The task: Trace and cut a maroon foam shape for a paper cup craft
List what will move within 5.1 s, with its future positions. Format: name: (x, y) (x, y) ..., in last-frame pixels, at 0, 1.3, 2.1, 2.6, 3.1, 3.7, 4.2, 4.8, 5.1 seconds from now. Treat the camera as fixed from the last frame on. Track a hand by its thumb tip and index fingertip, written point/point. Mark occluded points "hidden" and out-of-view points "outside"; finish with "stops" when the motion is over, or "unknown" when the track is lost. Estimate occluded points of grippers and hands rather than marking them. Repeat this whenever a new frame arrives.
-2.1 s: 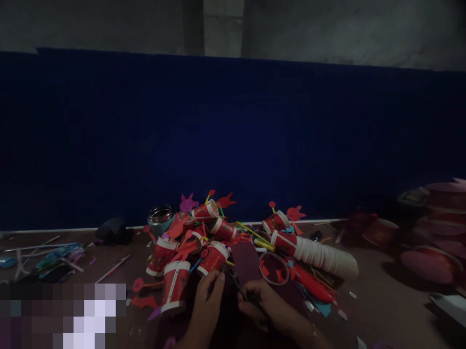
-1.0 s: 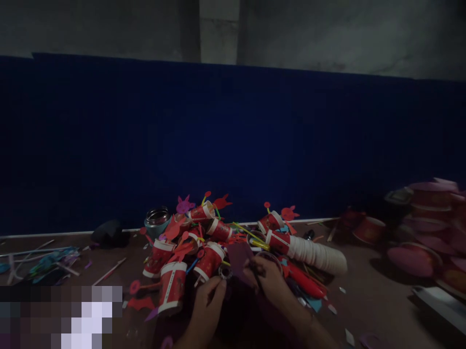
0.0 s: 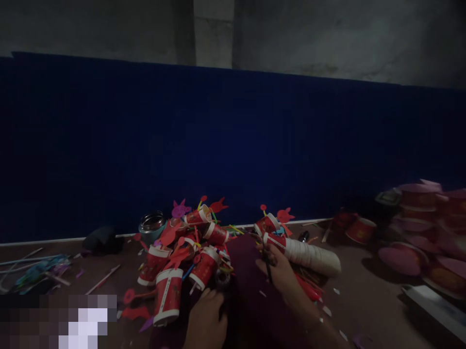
black-handled scissors: (267, 260) (236, 294) (240, 296) (242, 303) stops
large maroon foam sheet: (251, 281) (208, 277) (207, 276) (209, 279) (209, 279) (209, 281) stops
left hand: (218, 311)/(229, 306) (203, 278)/(203, 285) (209, 281)/(207, 297) (214, 284)/(209, 308) (213, 281)/(212, 305) (219, 284)/(214, 309) (221, 285)/(215, 314) stops
right hand: (255, 262)/(258, 251) (230, 311)/(229, 303) (234, 312)/(232, 305) (230, 312)/(225, 299) (232, 312)/(223, 298) (227, 308)/(224, 294) (228, 303)/(228, 290) stops

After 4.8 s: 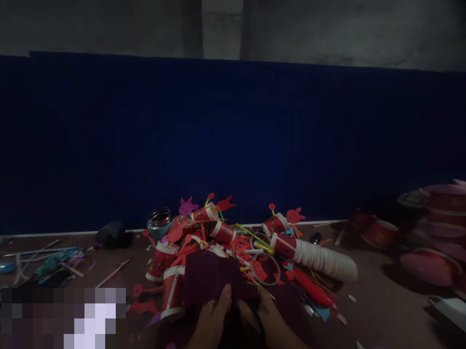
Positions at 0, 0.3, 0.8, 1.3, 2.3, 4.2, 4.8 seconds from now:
black-handled scissors: (250, 306) (250, 306) (251, 306) (253, 303) (252, 299) (248, 298) (262, 289)
large maroon foam sheet: (217, 284) (216, 284) (217, 282) (217, 280) (217, 278) (288, 305) (288, 305)
left hand: (229, 286)/(222, 316) (226, 286)/(221, 315) (227, 283)/(221, 313) (221, 282)/(221, 300) (226, 283)/(226, 286) unknown
right hand: (234, 305)/(235, 291) (233, 304)/(233, 290) (237, 306)/(234, 290) (235, 309)/(239, 305) (235, 306)/(240, 310) (242, 317)/(242, 313) (266, 314)/(260, 308)

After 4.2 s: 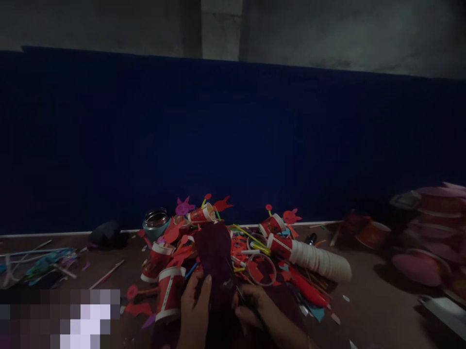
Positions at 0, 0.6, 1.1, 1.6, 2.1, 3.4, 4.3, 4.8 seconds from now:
black-handled scissors: (243, 299) (258, 290) (255, 289) (256, 290) (254, 289) hidden (242, 291) (245, 289)
maroon foam cutout shape: hidden (227, 286) (231, 288) (231, 289) (232, 288) (241, 303) (215, 277) (220, 276)
maroon foam offcut: hidden (227, 247) (232, 250) (234, 250) (235, 252) (254, 269) (243, 273) (243, 273)
right hand: (238, 319)/(238, 315) (261, 315)/(256, 309) (262, 315)/(256, 311) (255, 311)/(258, 311) (253, 311)/(257, 311) unknown

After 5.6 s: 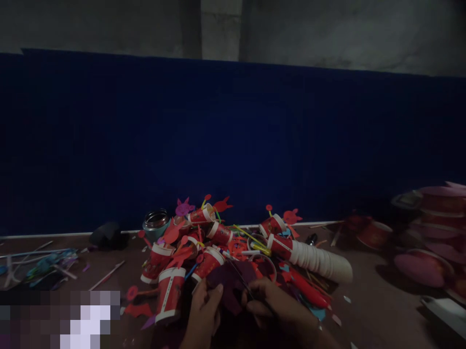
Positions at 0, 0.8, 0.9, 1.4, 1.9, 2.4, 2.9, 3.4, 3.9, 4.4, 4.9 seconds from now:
black-handled scissors: (247, 290) (248, 289) (250, 288) (255, 275) (242, 297) (242, 300) stops
maroon foam cutout shape: (226, 284) (226, 284) (225, 283) (222, 278) (209, 270) (220, 277) (224, 279) (228, 289) (232, 290) (233, 290) (230, 293)
left hand: (224, 284)/(219, 282) (225, 283)/(220, 278) (222, 281)/(217, 281) (223, 282)/(218, 283) (214, 277)/(207, 277) (225, 281)/(220, 288) (223, 282)/(216, 281) (223, 282)/(214, 292) (226, 285)/(218, 293) stops
right hand: (244, 309)/(246, 311) (243, 308)/(250, 309) (243, 305)/(249, 305) (244, 280)/(246, 284) (234, 320)/(236, 312) (232, 316)/(236, 317) (231, 314)/(240, 315) (232, 314)/(241, 316) (233, 316)/(240, 316) (230, 314)/(233, 314) (230, 311)/(238, 316)

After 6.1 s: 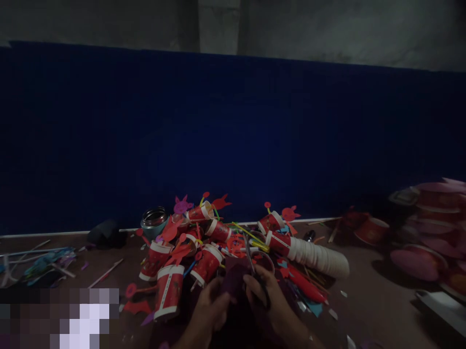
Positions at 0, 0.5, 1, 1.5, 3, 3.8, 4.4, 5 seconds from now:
black-handled scissors: (254, 273) (250, 284) (240, 295) (239, 296) stops
maroon foam cutout shape: (232, 281) (226, 284) (217, 277) (217, 278) (217, 277) (215, 275) stops
left hand: (229, 289)/(232, 284) (233, 291)/(230, 279) (223, 280)/(217, 280) (224, 281)/(221, 280) (225, 280)/(215, 281) (221, 279)/(217, 277) (222, 277)/(219, 285) (222, 277)/(218, 288)
right hand: (240, 278)/(249, 287) (236, 282)/(243, 292) (227, 304)/(223, 295) (224, 307)/(222, 295) (227, 300)/(231, 306) (225, 307)/(231, 309) (226, 301)/(234, 309) (227, 306)/(234, 311)

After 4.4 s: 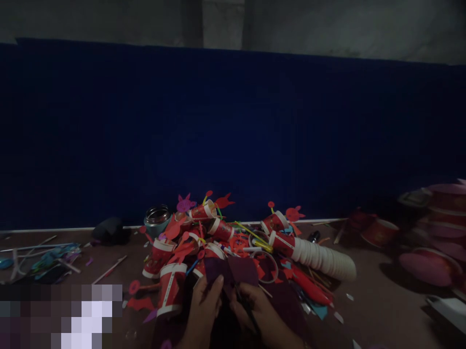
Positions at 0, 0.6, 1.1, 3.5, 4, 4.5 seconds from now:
maroon foam cutout shape: (218, 273) (220, 273) hidden hidden (222, 277) (224, 282)
right hand: (229, 301)/(237, 310) (231, 306)/(237, 311) (231, 310)/(237, 313) (234, 322)/(237, 318) (231, 318)/(238, 318) (233, 317)/(236, 314)

